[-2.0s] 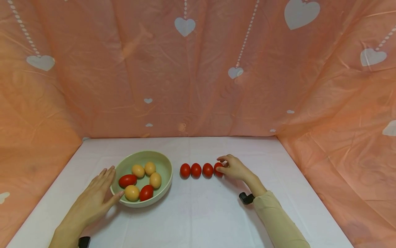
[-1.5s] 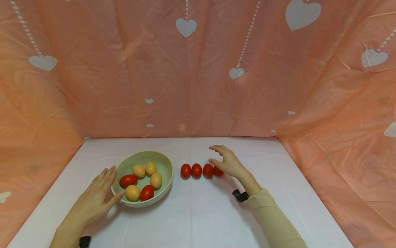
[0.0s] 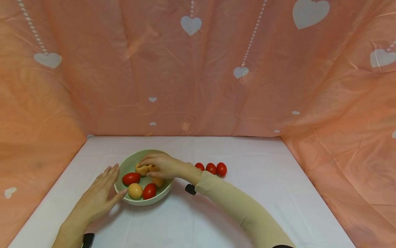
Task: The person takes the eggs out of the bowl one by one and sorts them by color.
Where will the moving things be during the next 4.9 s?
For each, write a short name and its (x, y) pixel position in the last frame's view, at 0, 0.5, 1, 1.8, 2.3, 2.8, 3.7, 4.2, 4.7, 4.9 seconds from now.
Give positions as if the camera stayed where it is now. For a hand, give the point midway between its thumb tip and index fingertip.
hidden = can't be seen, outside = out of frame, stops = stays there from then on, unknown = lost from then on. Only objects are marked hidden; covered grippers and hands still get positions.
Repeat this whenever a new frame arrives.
red egg: (131, 179) (131, 179) (130, 179) (132, 180) (137, 177) (141, 173) (167, 160) (185, 157) (205, 155) (212, 155)
right hand: (140, 171) (132, 177) (129, 179) (130, 181) (133, 179) (138, 174) (164, 162) (181, 159) (200, 157) (209, 156)

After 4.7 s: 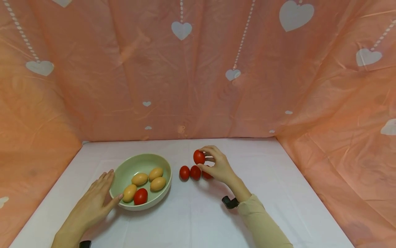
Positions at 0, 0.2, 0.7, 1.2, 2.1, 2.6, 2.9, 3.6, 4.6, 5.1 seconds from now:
red egg: (199, 157) (207, 157) (223, 160) (229, 166) (229, 169) stops
right hand: (196, 159) (204, 158) (220, 160) (224, 167) (225, 170) (223, 164) (213, 160) (177, 167) (142, 185) (135, 192)

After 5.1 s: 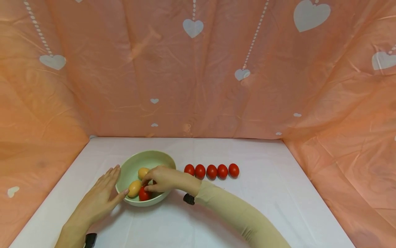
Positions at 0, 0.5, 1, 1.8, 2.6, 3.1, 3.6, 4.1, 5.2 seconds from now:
red egg: (144, 194) (143, 192) (143, 191) (146, 182) (174, 162) (201, 157) (228, 157) (243, 161) (245, 169)
right hand: (141, 188) (138, 192) (138, 193) (142, 183) (170, 165) (198, 160) (225, 159) (240, 161) (241, 169)

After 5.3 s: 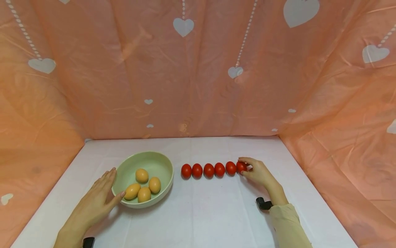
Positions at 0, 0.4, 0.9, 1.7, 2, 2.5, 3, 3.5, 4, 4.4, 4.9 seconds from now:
right hand: (238, 166) (239, 165) (236, 159) (200, 154) (184, 154) (159, 160) (143, 168) (138, 173) (137, 176) (136, 176) (140, 173)

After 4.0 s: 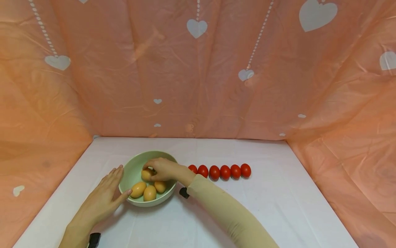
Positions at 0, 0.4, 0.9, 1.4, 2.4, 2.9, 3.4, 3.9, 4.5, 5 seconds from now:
yellow egg: (147, 175) (146, 175) (150, 171) (156, 170) (185, 175) (192, 188) (193, 197) stops
right hand: (143, 175) (143, 174) (147, 171) (153, 171) (182, 176) (188, 189) (189, 197) (189, 198) (189, 196) (186, 182)

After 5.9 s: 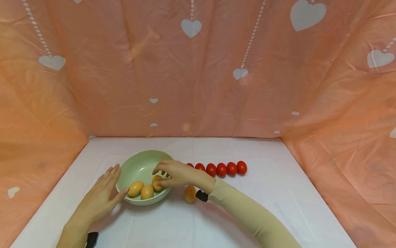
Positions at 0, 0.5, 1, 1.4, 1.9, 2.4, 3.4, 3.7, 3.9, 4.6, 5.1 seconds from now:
yellow egg: (157, 183) (157, 183) (157, 183) (157, 182) (155, 178) (163, 171) (188, 173) (196, 176) (200, 179) (203, 192) (202, 192)
right hand: (153, 180) (151, 182) (151, 184) (151, 183) (151, 178) (160, 171) (185, 174) (192, 177) (197, 180) (200, 192) (198, 193)

